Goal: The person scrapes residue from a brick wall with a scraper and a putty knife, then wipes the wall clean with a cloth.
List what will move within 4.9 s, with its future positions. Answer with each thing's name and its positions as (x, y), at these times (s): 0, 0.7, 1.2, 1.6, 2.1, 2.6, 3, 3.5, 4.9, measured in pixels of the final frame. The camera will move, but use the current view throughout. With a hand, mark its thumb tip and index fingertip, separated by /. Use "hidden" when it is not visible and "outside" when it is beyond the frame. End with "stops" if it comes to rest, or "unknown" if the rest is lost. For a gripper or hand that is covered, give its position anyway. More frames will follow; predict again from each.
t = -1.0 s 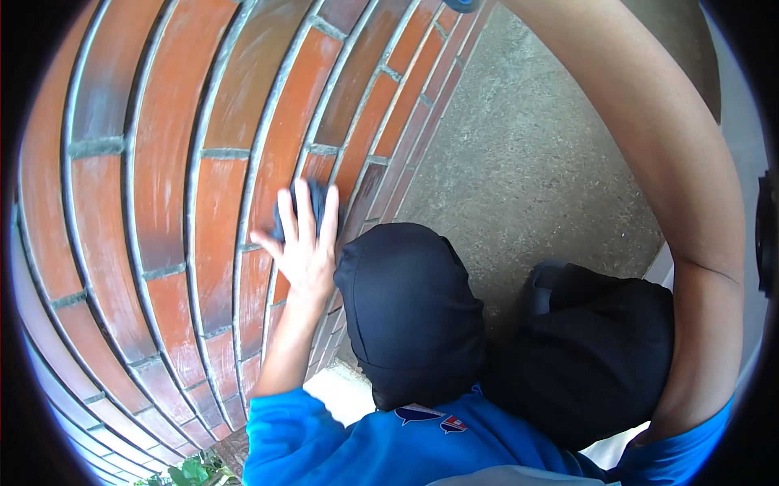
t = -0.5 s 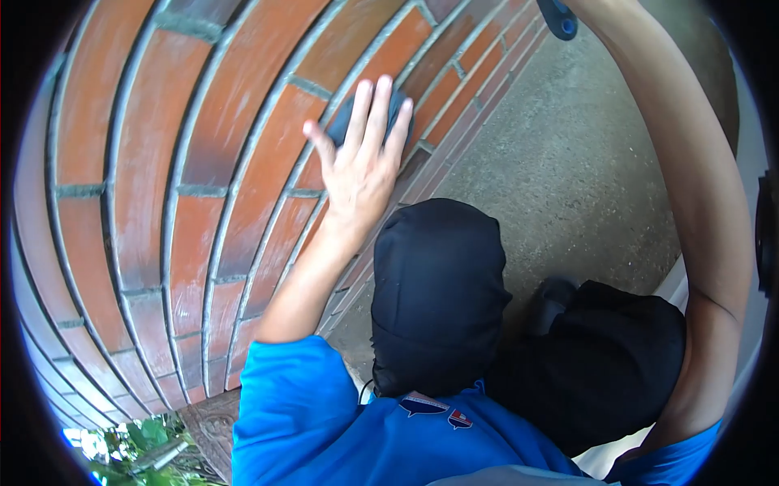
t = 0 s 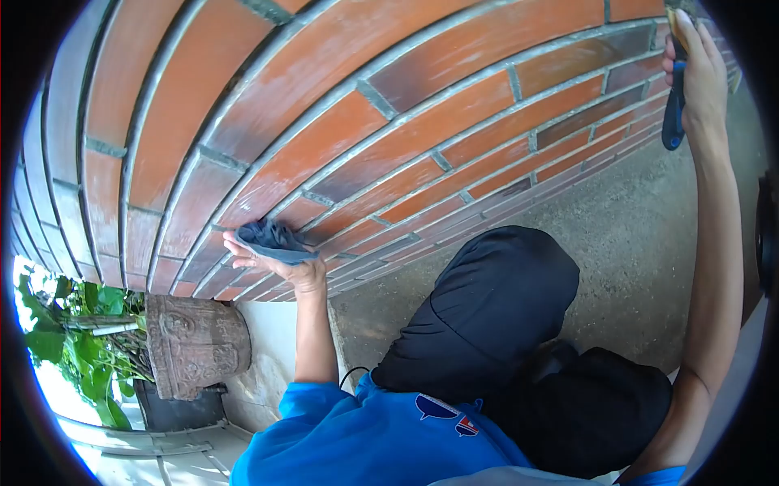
dark gray cloth with red patch: (274, 241) (206, 255) (266, 228) (303, 189) (139, 275) (173, 224) (96, 157) (82, 271) (320, 95)
putty knife with blue-black handle: (677, 75) (677, 60) (683, 58) (670, 41) (666, 38) (672, 36) (660, 29) (673, 31) (686, 46)
left hand: (302, 226)/(250, 229) (232, 237)/(189, 249) (276, 221)/(253, 209) (303, 191)/(280, 169) (155, 271)/(128, 276) (190, 228)/(161, 215) (128, 164)/(92, 151) (88, 250)/(80, 249) (349, 148)/(312, 69)
right hand: (678, 10)/(668, 21) (673, 7)/(662, 12) (676, 6)/(668, 17) outside outside unknown

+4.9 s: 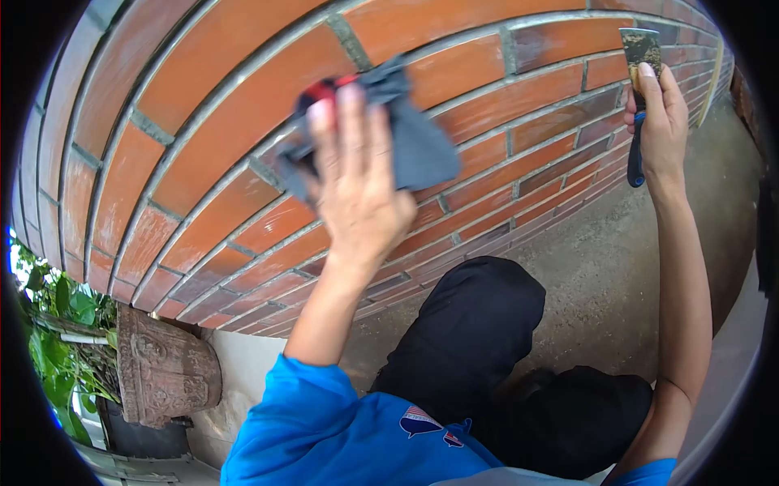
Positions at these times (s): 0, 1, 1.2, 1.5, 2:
dark gray cloth with red patch: (368, 136) (248, 256) (250, 267) (458, 195) (342, 291)
putty knife with blue-black handle: (640, 107) (611, 113) (606, 111) (632, 126) (627, 156)
left hand: (381, 184)/(369, 113) (276, 248)/(238, 235) (282, 259)/(245, 254) (465, 218)/(472, 183) (358, 303)/(359, 279)
right hand: (642, 66)/(630, 79) (610, 76)/(599, 86) (610, 68)/(600, 78) (640, 74)/(633, 85) (639, 89)/(634, 104)

